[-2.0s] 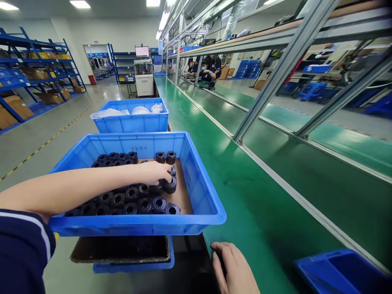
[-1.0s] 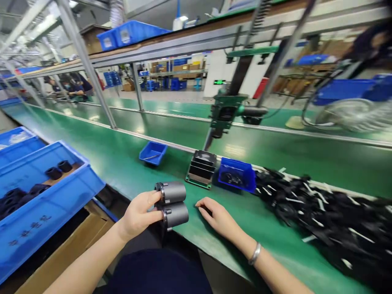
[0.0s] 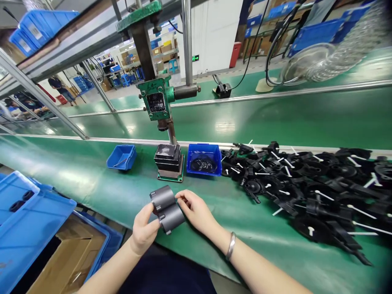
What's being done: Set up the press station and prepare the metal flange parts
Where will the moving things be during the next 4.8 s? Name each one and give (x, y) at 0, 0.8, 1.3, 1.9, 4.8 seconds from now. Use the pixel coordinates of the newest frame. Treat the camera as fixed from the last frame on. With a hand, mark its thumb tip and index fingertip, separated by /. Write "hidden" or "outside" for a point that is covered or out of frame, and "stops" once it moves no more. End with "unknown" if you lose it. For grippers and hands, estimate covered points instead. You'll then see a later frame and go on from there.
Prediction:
dark cylindrical metal flange part: (162, 198) (173, 200) (174, 201) (174, 201) hidden
dark cylindrical metal flange part: (171, 218) (169, 218) (167, 216) (169, 234) hidden
dark cylindrical metal flange part: hidden hidden (155, 214) (141, 217) hidden
left hand: (159, 219)/(162, 217) (165, 213)/(170, 200) (155, 228)/(153, 218) (139, 226)/(136, 223) (40, 229)/(41, 224)
right hand: (179, 200)/(175, 199) (185, 196)/(183, 195) (170, 228)/(169, 216) (167, 240)/(168, 235) unknown

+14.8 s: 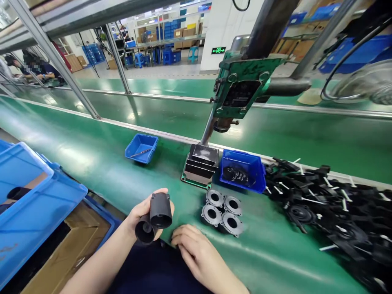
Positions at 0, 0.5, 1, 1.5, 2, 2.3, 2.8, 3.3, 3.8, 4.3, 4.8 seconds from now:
dark cylindrical metal flange part: (160, 210) (177, 195) (191, 192) (198, 192) stops
dark cylindrical metal flange part: (145, 229) (166, 209) (172, 204) (177, 199) (174, 208) (174, 210) (172, 207) (175, 209) (180, 213) (165, 206) (167, 209)
left hand: (150, 199)/(166, 190) (176, 198)/(177, 184) (188, 198)/(188, 181) (187, 189)/(183, 182) (179, 220)/(182, 192) (180, 221)/(179, 201) (180, 217)/(173, 197) (180, 222)/(176, 201) (176, 223)/(178, 204) (156, 190)/(176, 195) (158, 206)/(165, 190)

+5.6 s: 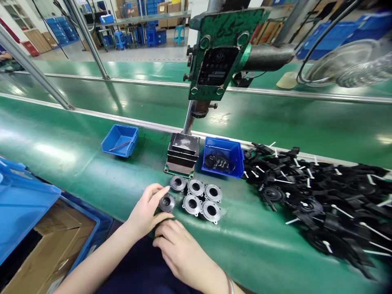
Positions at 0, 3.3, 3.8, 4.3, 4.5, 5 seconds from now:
dark cylindrical metal flange part: hidden hidden outside (48, 184) (66, 182) (124, 174)
dark cylindrical metal flange part: hidden hidden outside (48, 204) (66, 202) (131, 188)
left hand: (170, 213)/(170, 188) outside outside (77, 201)/(86, 193) (86, 200)/(97, 194) (130, 186)/(135, 185)

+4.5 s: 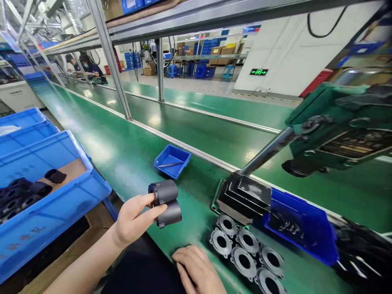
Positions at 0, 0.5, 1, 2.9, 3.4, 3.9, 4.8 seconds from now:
dark cylindrical metal flange part: (164, 192) (185, 195) (196, 198) stops
dark cylindrical metal flange part: (168, 214) (192, 213) (209, 207) stops
dark cylindrical metal flange part: hidden hidden hidden hidden hidden (133, 224) (157, 201)
dark cylindrical metal flange part: hidden hidden hidden hidden hidden (145, 227) (180, 228)
left hand: (152, 208)/(165, 207) (179, 207)/(183, 207) (189, 224)/(201, 194) (60, 194)/(53, 187) unknown

